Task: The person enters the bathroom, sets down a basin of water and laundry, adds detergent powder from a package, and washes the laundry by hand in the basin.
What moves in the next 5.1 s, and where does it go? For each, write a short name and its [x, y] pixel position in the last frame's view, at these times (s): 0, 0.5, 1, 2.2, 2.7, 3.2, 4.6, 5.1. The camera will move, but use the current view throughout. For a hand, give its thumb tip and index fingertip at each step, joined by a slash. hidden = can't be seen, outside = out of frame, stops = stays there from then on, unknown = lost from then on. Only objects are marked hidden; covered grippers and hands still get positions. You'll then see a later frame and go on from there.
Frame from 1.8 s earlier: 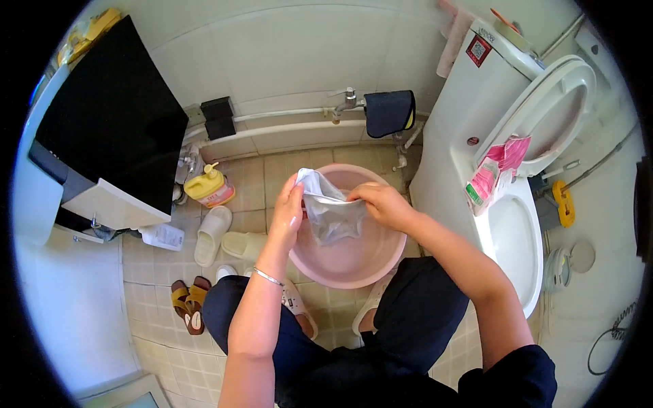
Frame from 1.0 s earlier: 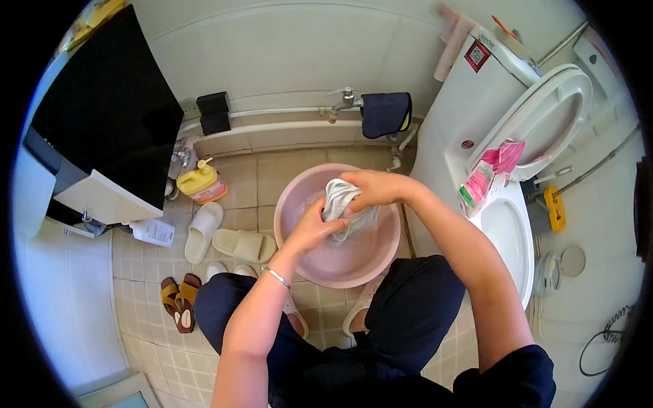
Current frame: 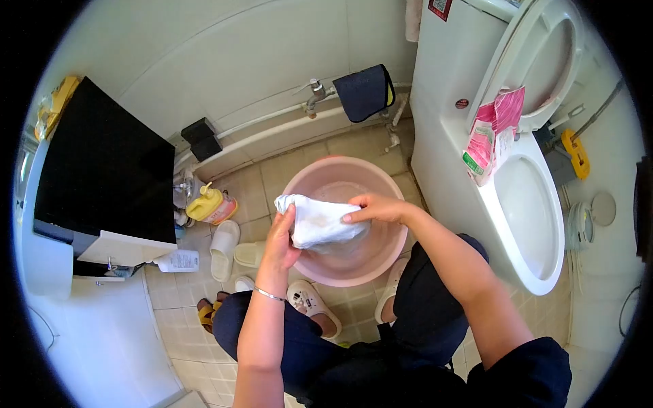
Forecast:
white cloth garment: [321, 222] [343, 226] [362, 229] [341, 248] [358, 229] [362, 228] [341, 229] [342, 230]
left hand: [295, 207]/[299, 200] [311, 212]/[325, 215] [334, 220]/[343, 219] [335, 225]/[342, 229] [329, 222]/[338, 223] [322, 217]/[338, 219] [327, 215]/[327, 216] [326, 206]/[338, 209]
right hand: [346, 223]/[341, 221] [310, 243]/[314, 239] [318, 224]/[326, 231] [322, 228]/[326, 231] [319, 229]/[322, 230] [324, 216]/[330, 220] [343, 206]/[346, 206] [331, 204]/[336, 210]

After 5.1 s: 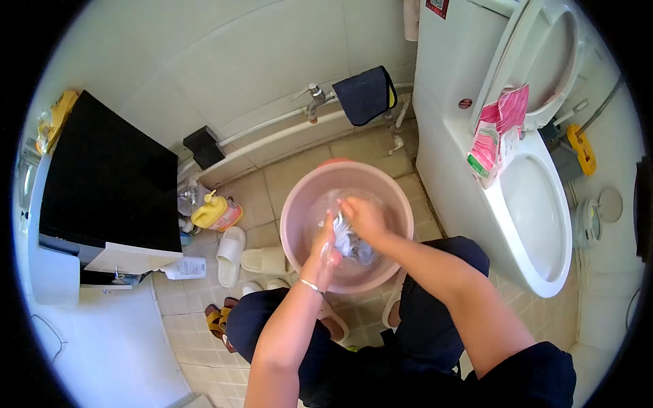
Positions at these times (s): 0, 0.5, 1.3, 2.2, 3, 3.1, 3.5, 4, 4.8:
white cloth garment: [346, 237] [334, 221] [343, 243] [369, 228] [349, 233] [347, 229] [346, 227] [338, 217] [344, 220]
left hand: [330, 213]/[342, 216] [314, 210]/[323, 208] [327, 216]/[346, 218] [337, 212]/[347, 212] [331, 210]/[344, 214] [328, 206]/[338, 211] [306, 212]/[310, 218] [315, 221]/[331, 218] [324, 217]/[338, 210]
right hand: [334, 211]/[339, 217] [343, 199]/[341, 192] [330, 208]/[336, 215] [328, 227]/[336, 230] [343, 202]/[346, 208] [350, 198]/[349, 210] [345, 210]/[335, 212] [340, 202]/[327, 194] [344, 205]/[337, 199]

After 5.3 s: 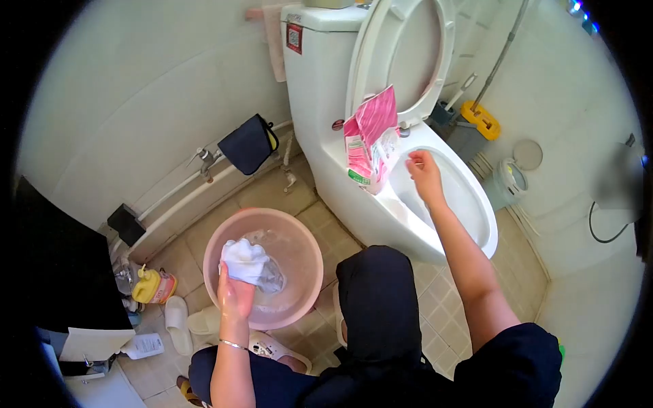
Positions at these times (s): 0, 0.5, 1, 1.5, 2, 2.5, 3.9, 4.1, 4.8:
white cloth garment: [250, 263] [235, 267] [202, 262] [208, 264] [274, 298] [585, 177] [514, 158] [514, 162] [533, 146]
pink plastic basin: [263, 269] [263, 269] [263, 269] [264, 270] [292, 277] [517, 205] [541, 155] [534, 156] [526, 167]
left hand: [223, 259]/[235, 243] [206, 268]/[211, 247] [172, 266]/[176, 244] [167, 253]/[179, 227] [192, 211]/[254, 166] [608, 114]/[601, 120] [519, 121]/[519, 122] [521, 120]/[522, 122] [543, 103]/[543, 106]
right hand: [401, 163]/[404, 158] [383, 153]/[391, 164] [378, 158]/[382, 154] [311, 268]/[308, 264] [378, 268]/[364, 244] [554, 216]/[545, 192] [545, 178]/[549, 145] [540, 178]/[546, 145] [546, 194]/[546, 174]

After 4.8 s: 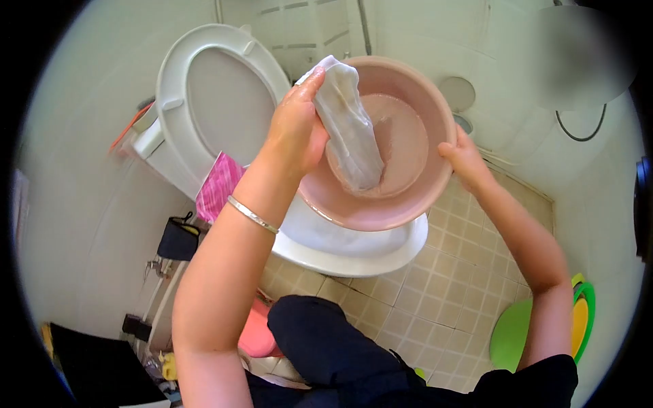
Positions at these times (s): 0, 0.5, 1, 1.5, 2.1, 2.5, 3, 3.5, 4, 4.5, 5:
white cloth garment: [347, 122] [156, 289] [203, 325] [203, 310] [202, 312] [202, 309] [206, 310] [206, 311] [211, 314] stops
pink plastic basin: [372, 143] [186, 282] [217, 303] [203, 300] [213, 296] [206, 293] stops
left hand: [317, 68]/[337, 63] [109, 259]/[130, 236] [193, 328]/[197, 316] [194, 316]/[198, 306] [190, 316]/[195, 306] [192, 314]/[196, 303] [196, 314]/[201, 303] [199, 317]/[203, 308] [199, 319]/[204, 313] [201, 317]/[207, 311] [203, 316]/[206, 308]
right hand: [441, 147]/[436, 120] [250, 240]/[234, 210] [247, 297]/[248, 288] [146, 277]/[142, 270] [234, 281]/[235, 271] [227, 285]/[230, 278] [192, 272]/[191, 274] [194, 279]/[192, 277] [214, 303]/[206, 300] [169, 276]/[164, 265] [157, 268]/[154, 260]

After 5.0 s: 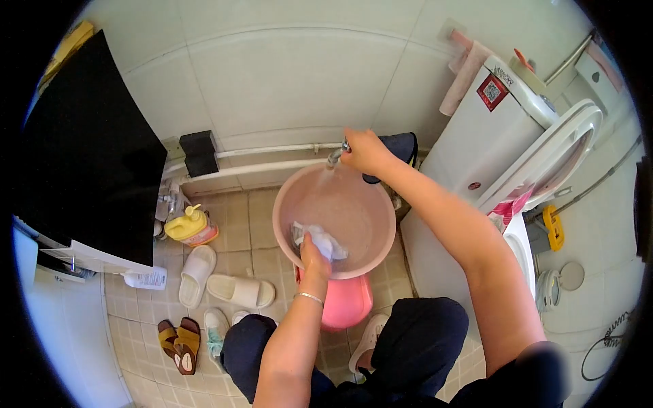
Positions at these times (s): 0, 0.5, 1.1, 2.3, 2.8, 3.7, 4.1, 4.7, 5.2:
white cloth garment: [321, 242] [322, 241] [322, 240] [326, 281] [333, 321] [347, 322] [348, 318] [351, 323] [348, 317]
pink plastic basin: [334, 220] [334, 220] [334, 220] [338, 256] [345, 298] stops
pink detergent bag: [509, 209] [509, 209] [509, 209] [509, 209] [509, 209] [492, 213] [482, 204] [480, 201] [438, 253]
left hand: [305, 233]/[313, 228] [309, 231]/[317, 228] [308, 232]/[314, 228] [315, 270]/[327, 267] [320, 313]/[336, 308] [341, 312]/[348, 307] [343, 314]/[347, 306] [339, 314]/[342, 302] [324, 310]/[348, 298]
right hand: [346, 154]/[349, 141] [353, 163]/[342, 138] [364, 152]/[352, 147] [365, 316]/[365, 310] [367, 357]/[364, 353] [489, 235]/[484, 245] [482, 226]/[484, 235] [488, 222]/[496, 217] [477, 272]/[476, 255]

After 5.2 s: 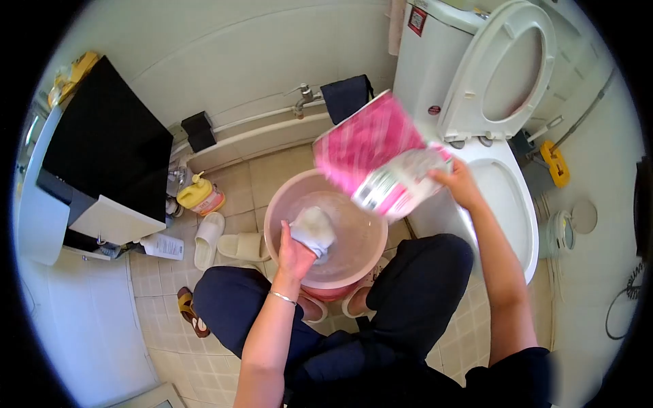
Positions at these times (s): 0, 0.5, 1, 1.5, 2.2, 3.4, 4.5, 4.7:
white cloth garment: [313, 231] [288, 241] [309, 228] [308, 230] [310, 230] [312, 235] [318, 224] [320, 225]
pink detergent bag: [381, 158] [328, 193] [366, 191] [355, 205] [348, 207] [374, 193] [385, 188] [386, 186]
left hand: [288, 222]/[313, 215] [318, 225]/[317, 215] [288, 219]/[306, 208] [288, 218]/[306, 207] [293, 217]/[309, 208] [291, 212]/[310, 211] [292, 208]/[318, 199] [296, 216]/[317, 204]
right hand: [428, 173]/[427, 159] [361, 209]/[362, 194] [408, 190]/[416, 174] [387, 220]/[405, 197] [378, 221]/[395, 199] [413, 211]/[417, 198] [421, 207]/[420, 198] [424, 206]/[421, 196]

